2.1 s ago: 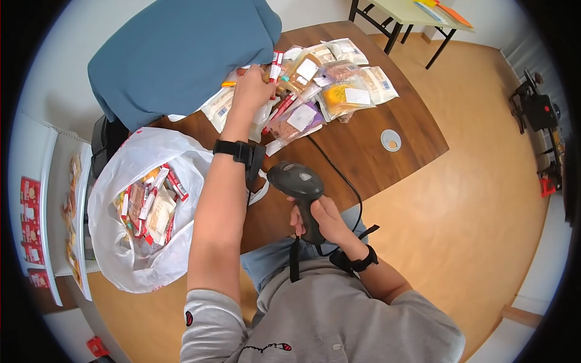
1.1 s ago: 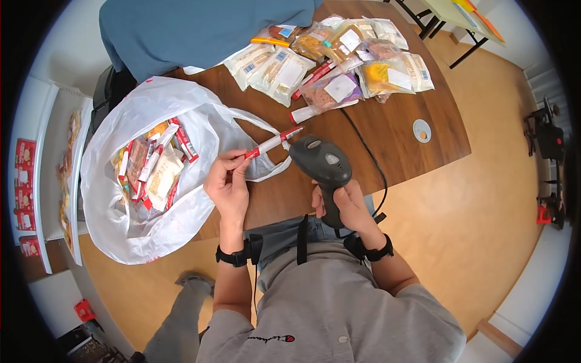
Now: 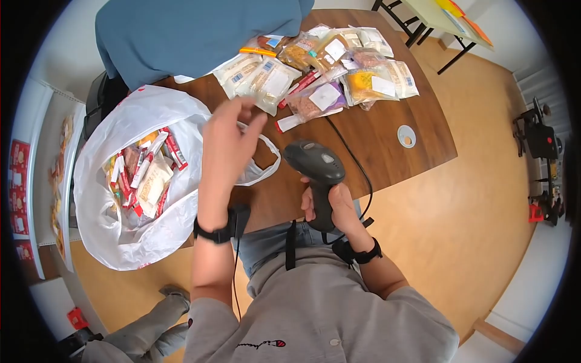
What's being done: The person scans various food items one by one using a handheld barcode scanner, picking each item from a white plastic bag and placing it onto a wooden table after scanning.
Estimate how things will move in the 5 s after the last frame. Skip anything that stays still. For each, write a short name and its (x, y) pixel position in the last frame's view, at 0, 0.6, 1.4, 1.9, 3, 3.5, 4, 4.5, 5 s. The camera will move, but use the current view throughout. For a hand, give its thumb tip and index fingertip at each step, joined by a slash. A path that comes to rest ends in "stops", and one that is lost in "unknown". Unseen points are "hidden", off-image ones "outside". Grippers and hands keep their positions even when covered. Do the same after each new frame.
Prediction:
yellow cake packet with white label: (330, 51) (330, 51) (333, 48) (291, 48) (254, 144) (254, 152) (133, 166) (123, 155) (118, 163)
left hand: (257, 116)/(249, 103) (256, 56)/(252, 53) (333, 61)/(307, 54) (276, 48)/(264, 39) (233, 168)/(230, 148) (232, 175)/(231, 155) (126, 193)/(108, 183) (120, 158)/(109, 154) (307, 96)/(298, 75)
right hand: (337, 186)/(304, 179) (338, 186)/(304, 179) (340, 189)/(303, 180) (342, 188)/(305, 180) (344, 186)/(305, 179) (333, 192)/(301, 184) (337, 190)/(299, 180) (330, 187)/(308, 189) (336, 189)/(311, 191)

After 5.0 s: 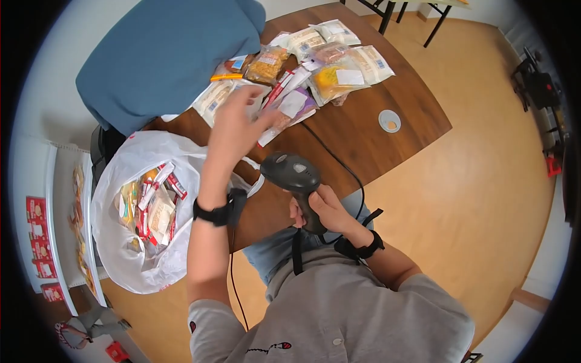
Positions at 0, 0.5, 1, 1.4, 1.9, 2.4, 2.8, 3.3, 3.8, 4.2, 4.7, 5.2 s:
black handheld barcode scanner: (295, 179) (295, 178) (287, 171) (297, 165) (305, 163) (306, 161) (296, 152) (309, 151) (311, 149) stops
purple and clear snack packet: (292, 105) (258, 105) (248, 151) (170, 199) (170, 176) stops
white stick sachet with red bands: (283, 127) (283, 127) (283, 127) (283, 127) (283, 127) (278, 126) (249, 129) (223, 135) (183, 196) (177, 190) (186, 183) (186, 189)
left hand: (267, 111)/(255, 93) (252, 124)/(239, 109) (243, 168)/(232, 150) (167, 211)/(153, 200) (247, 153)/(244, 143) (255, 140)/(251, 135) (225, 140)/(224, 144) (199, 158)/(196, 157) (174, 216)/(172, 221) (176, 204)/(155, 200) (197, 191)/(194, 189) (273, 117)/(265, 111)
right hand: (311, 193)/(293, 198) (313, 194)/(294, 200) (298, 191)/(286, 190) (319, 170)/(287, 175) (328, 170)/(292, 174) (328, 169)/(294, 173) (306, 167)/(290, 165) (333, 154)/(298, 158) stops

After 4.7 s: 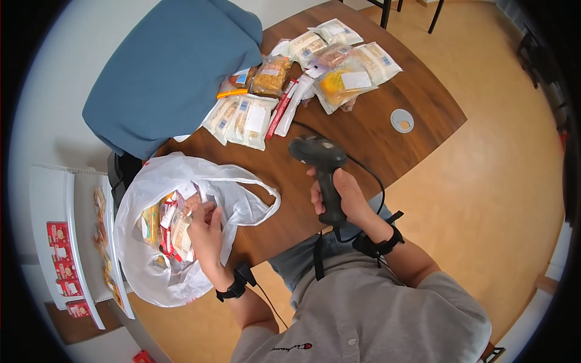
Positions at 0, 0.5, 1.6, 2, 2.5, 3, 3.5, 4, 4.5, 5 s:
black handheld barcode scanner: (321, 161) (325, 160) (312, 159) (322, 155) (323, 154) (325, 154) (327, 154) (322, 156) (309, 162) (318, 156)
white stick sachet: (292, 106) (293, 106) (263, 149) (226, 170) (167, 218) (167, 221) (167, 221) (167, 221) (167, 221) hidden
red stick sachet with white label: (281, 109) (281, 109) (281, 109) (281, 109) (281, 109) (284, 102) (292, 105) (256, 144) (257, 152) (166, 219)
left hand: (215, 209)/(212, 207) (281, 131)/(273, 126) (237, 166)/(233, 171) (199, 196)/(197, 199) (156, 235)/(151, 237) (275, 127)/(268, 120) (280, 128)/(272, 119) (244, 156)/(243, 153) (245, 165)/(245, 160) (165, 235)/(163, 232)
right hand: (340, 168)/(310, 173) (342, 167)/(314, 173) (334, 170)/(306, 177) (351, 155)/(310, 166) (348, 158)/(309, 167) unknown

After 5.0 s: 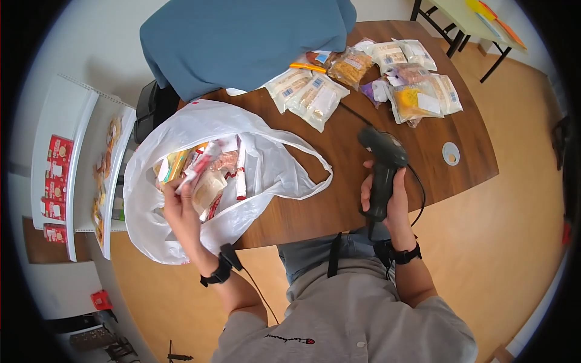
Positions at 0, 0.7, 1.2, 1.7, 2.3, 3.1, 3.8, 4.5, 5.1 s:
black handheld barcode scanner: (384, 157) (386, 155) (390, 156) (390, 157) (389, 157) (395, 157) (372, 164) (390, 164) (389, 167)
orange-edged snack packet: (314, 60) (314, 60) (321, 58) (310, 70) (318, 149) (346, 160) (324, 129) (266, 157) (237, 172)
left hand: (191, 184)/(189, 181) (265, 119)/(263, 115) (318, 62)/(320, 67) (298, 61)/(292, 63) (309, 126)/(296, 99) (339, 184)/(327, 162) (312, 145)/(309, 122) (249, 186)/(235, 160) (222, 195)/(212, 187)
right hand: (407, 166)/(366, 163) (408, 167)/(368, 164) (408, 169)/(371, 167) (411, 170)/(371, 167) (412, 170)/(370, 165) (417, 172)/(375, 162) (391, 192)/(360, 180) (415, 173)/(375, 165) (410, 172)/(372, 168)

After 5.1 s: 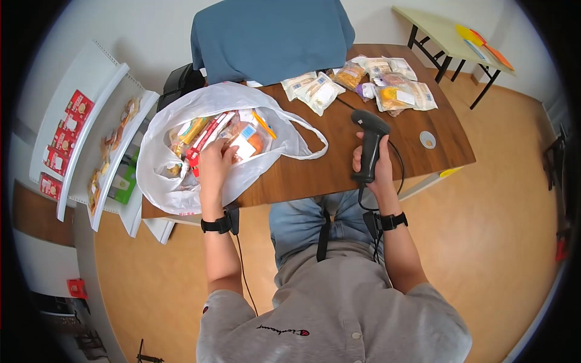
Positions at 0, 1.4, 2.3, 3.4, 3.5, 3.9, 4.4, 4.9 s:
white wrapped pastry packet: (321, 93) (332, 99) (321, 99) (229, 120) (228, 120) (228, 120) (243, 115) (243, 115)
left hand: (235, 150)/(227, 143) (325, 106)/(317, 93) (312, 106)/(305, 90) (223, 120)/(214, 114) (237, 125)/(231, 117) (236, 117)/(231, 110) (240, 126)/(234, 118) (272, 161)/(273, 147)

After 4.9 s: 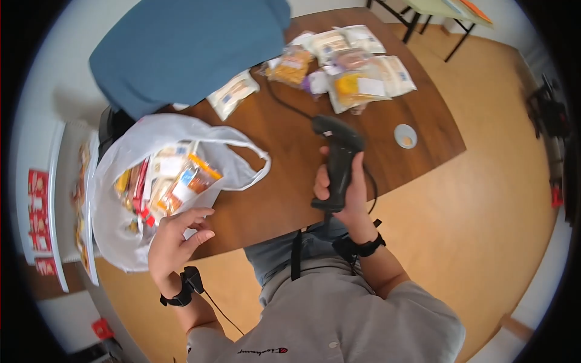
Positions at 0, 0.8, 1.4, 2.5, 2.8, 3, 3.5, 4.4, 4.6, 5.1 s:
black handheld barcode scanner: (340, 145) (339, 145) (330, 147) (309, 151) (323, 148) (321, 146) (333, 144) (341, 145) (323, 150) (322, 153)
clear packet of golden snacks: (290, 66) (290, 64) (247, 123) (239, 125) (142, 180) (133, 183) (130, 188) stops
purple and clear snack packet: (351, 59) (351, 59) (351, 59) (351, 59) (351, 59) (351, 59) (351, 59) (301, 61) (273, 104) (264, 119)
left hand: (208, 228)/(206, 211) (291, 79)/(268, 61) (226, 132)/(234, 124) (240, 150)/(222, 123) (146, 195)/(125, 184) (140, 197)/(125, 190) (291, 100)/(290, 88) (302, 78)/(289, 58) (267, 118)/(257, 97) (258, 141)/(243, 114)
right hand: (365, 153)/(326, 149) (362, 154)/(322, 150) (357, 156)/(314, 154) (335, 160)/(298, 159) (355, 154)/(311, 150) (350, 151)/(307, 151) (358, 154)/(315, 149) (366, 158)/(322, 148) (350, 166)/(309, 155) (344, 168)/(306, 162)

